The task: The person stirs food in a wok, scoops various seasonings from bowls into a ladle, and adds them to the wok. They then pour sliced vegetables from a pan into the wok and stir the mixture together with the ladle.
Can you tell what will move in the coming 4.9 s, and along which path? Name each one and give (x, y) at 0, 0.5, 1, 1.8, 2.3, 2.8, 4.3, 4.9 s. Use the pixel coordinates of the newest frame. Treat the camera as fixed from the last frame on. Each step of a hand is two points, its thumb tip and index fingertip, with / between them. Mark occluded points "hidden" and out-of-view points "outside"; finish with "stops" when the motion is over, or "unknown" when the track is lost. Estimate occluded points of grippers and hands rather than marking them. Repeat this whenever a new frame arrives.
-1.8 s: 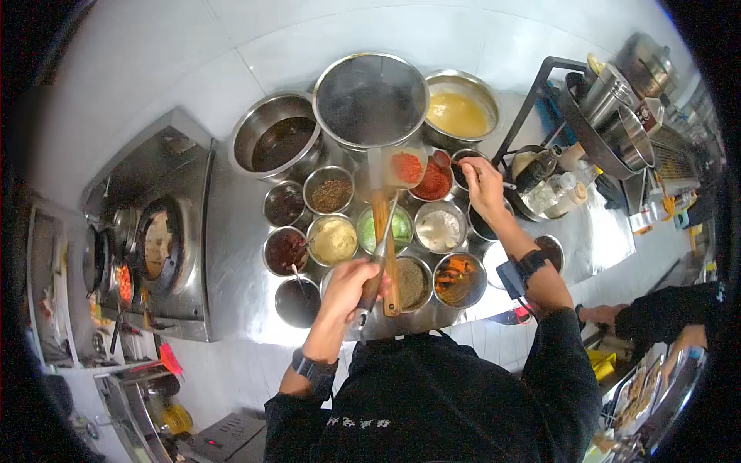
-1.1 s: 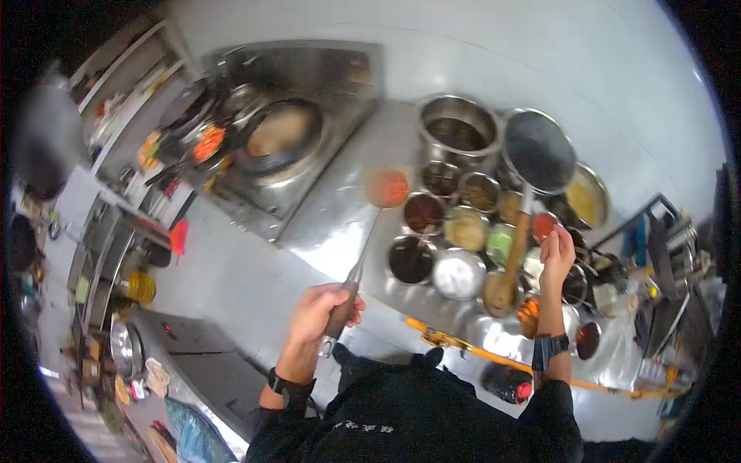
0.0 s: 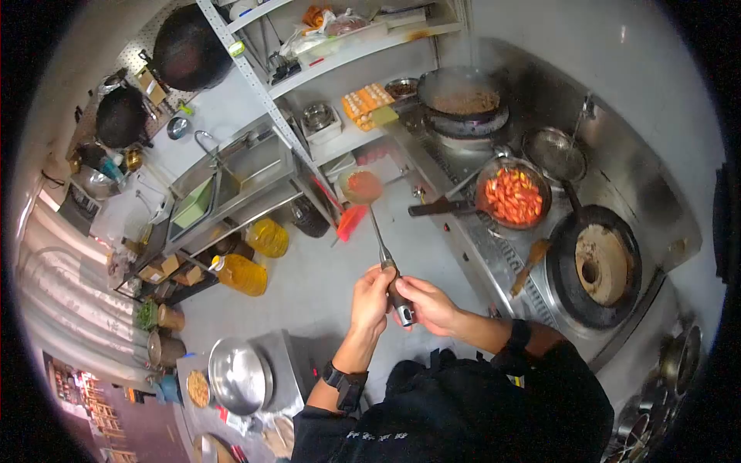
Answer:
metal spatula with wooden handle: (379, 237) (393, 109) (465, 93) (431, 85) (440, 93) (451, 91) (456, 96) (450, 71)
left hand: (388, 267)/(395, 269) (383, 134)/(386, 132) (378, 133)/(381, 125) (408, 105)/(418, 97) (405, 104)/(415, 97) (407, 106)/(417, 99) (405, 110)/(416, 98) (405, 104)/(415, 98)
right hand: (399, 281)/(391, 292) (389, 131)/(389, 135) (451, 119)/(461, 121) (432, 89)/(441, 85) (433, 103)/(442, 98) (447, 99)/(454, 95) (456, 105)/(462, 103) (456, 69)/(461, 70)

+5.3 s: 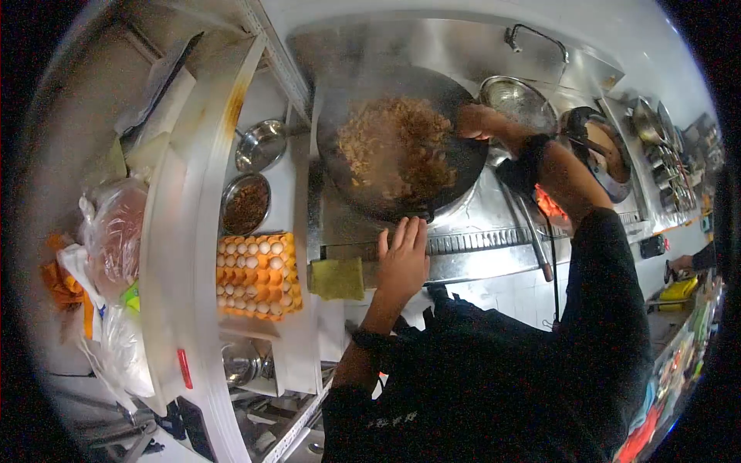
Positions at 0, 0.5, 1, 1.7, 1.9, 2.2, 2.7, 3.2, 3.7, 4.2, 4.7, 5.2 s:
metal spatula with wooden handle: (446, 131) (438, 127) (429, 113) (469, 136) (460, 156) (433, 126) (424, 118) (431, 164) (429, 138) (485, 153) (434, 126) (445, 129)
right hand: (449, 135)/(452, 131) (483, 138)/(485, 135) (452, 113)/(457, 108) (498, 114)/(505, 108) (477, 139)/(488, 142) (452, 139)/(454, 137) (468, 116)/(469, 109) (439, 160)/(456, 161) (464, 139)/(472, 160) (509, 128)/(527, 126) (451, 131)/(454, 130) (479, 129)/(479, 123)

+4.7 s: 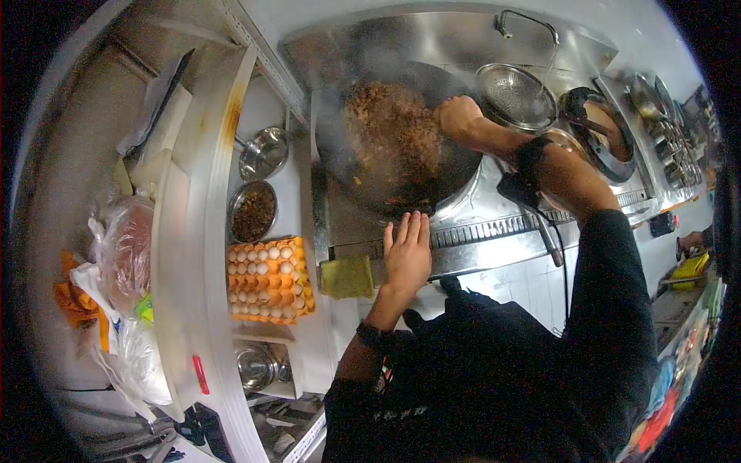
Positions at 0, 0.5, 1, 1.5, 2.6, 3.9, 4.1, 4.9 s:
metal spatula with wooden handle: (428, 119) (437, 121) (419, 102) (410, 128) (401, 140) (464, 184) (456, 185) (477, 195)
left hand: (426, 246)/(422, 216) (423, 243)/(423, 217) (428, 244)/(424, 214) (425, 243)/(424, 216) (424, 245)/(421, 215) (420, 248)/(419, 221) (419, 254)/(411, 234) (339, 269)/(344, 268)
right hand: (446, 123)/(449, 122) (472, 119)/(471, 113) (447, 98)/(451, 97) (477, 141)/(466, 124) (465, 136)/(445, 126) (510, 229)/(505, 205) (500, 228)/(501, 202) (550, 221)/(530, 195)

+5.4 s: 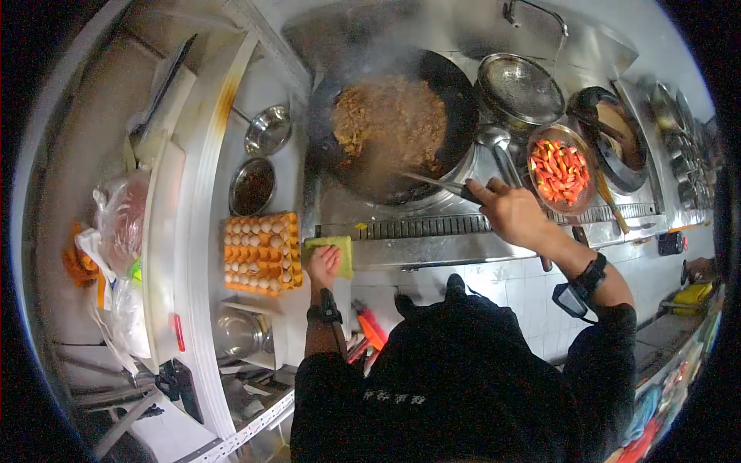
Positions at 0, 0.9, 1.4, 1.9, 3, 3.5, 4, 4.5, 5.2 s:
metal spatula with wooden handle: (426, 179) (451, 171) (443, 135) (423, 120) (440, 119) (425, 118) (438, 150) (417, 172) (417, 172)
long steel ladle: (511, 174) (511, 174) (511, 174) (511, 174) (511, 174) (511, 174) (511, 174) (517, 188) (550, 108)
left hand: (321, 248)/(329, 246) (322, 247)/(329, 246) (323, 247)/(331, 247) (323, 247)/(331, 246) (319, 247)/(325, 244) (323, 256)/(326, 250) (348, 259)/(349, 254) (385, 268)/(384, 257) (396, 258)/(393, 245)
right hand: (492, 210)/(475, 183) (540, 195)/(525, 171) (495, 137)/(501, 129) (464, 95)/(469, 86) (476, 94)/(485, 90) (433, 123)/(446, 117) (468, 181)/(464, 165) (536, 247)/(544, 230) (565, 144)/(566, 139)

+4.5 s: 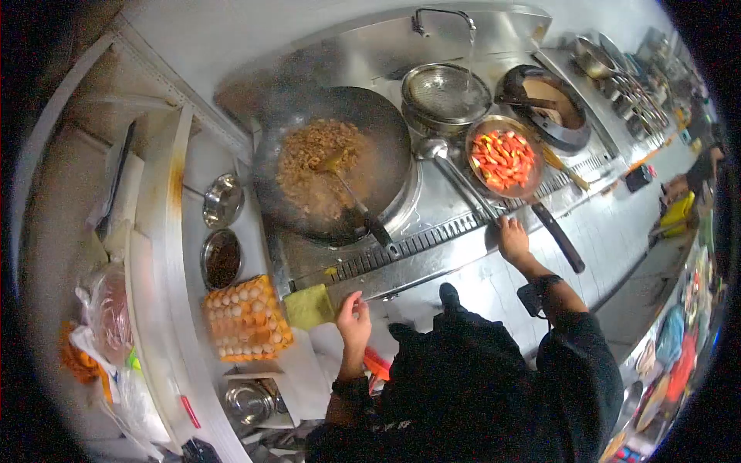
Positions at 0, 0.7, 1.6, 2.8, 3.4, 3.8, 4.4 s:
long steel ladle: (467, 189) (477, 103) (454, 139) (459, 96) (472, 95) (407, 130) (440, 93)
left hand: (363, 303)/(359, 294) (369, 291)/(362, 280) (359, 298)/(352, 289) (349, 248)/(345, 243) (359, 234)/(359, 236) (369, 261)/(358, 246) (367, 297)/(361, 289)
right hand: (503, 236)/(505, 218) (499, 132)/(499, 127) (524, 145)/(522, 159) (492, 135)/(489, 115) (498, 93)/(499, 100) (451, 125)/(440, 142) (479, 133)/(479, 115)

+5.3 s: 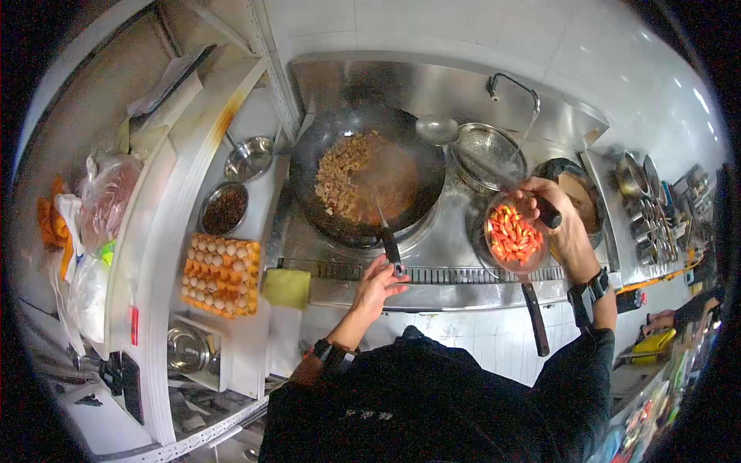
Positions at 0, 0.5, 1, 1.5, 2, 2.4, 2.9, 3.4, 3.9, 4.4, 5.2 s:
metal spatula with wooden handle: (381, 216) (365, 213) (363, 187) (370, 208) (354, 216) (360, 207) (375, 202) (363, 204) (352, 206) (402, 193) (452, 240)
long steel ladle: (489, 169) (450, 186) (511, 180) (516, 168) (438, 202) (497, 160) (520, 177) (478, 174) (445, 201) (524, 166) (530, 159)
left hand: (390, 263)/(388, 257) (363, 241)/(360, 240) (353, 227)/(353, 228) (352, 235)/(365, 238) (339, 230)/(346, 231) (346, 229)/(349, 233) (355, 232)/(358, 235) (338, 227)/(349, 232) (331, 212)/(341, 218) (391, 251)/(380, 223) (446, 296)/(450, 283)
right hand: (524, 185)/(521, 191) (480, 222)/(475, 213) (517, 209)/(521, 207) (541, 184)/(539, 189) (463, 220)/(461, 225) (514, 210)/(517, 196) (537, 186)/(538, 191) (508, 186)/(505, 190) (477, 227)/(472, 224) (532, 202)/(535, 198) (565, 174)/(548, 182)

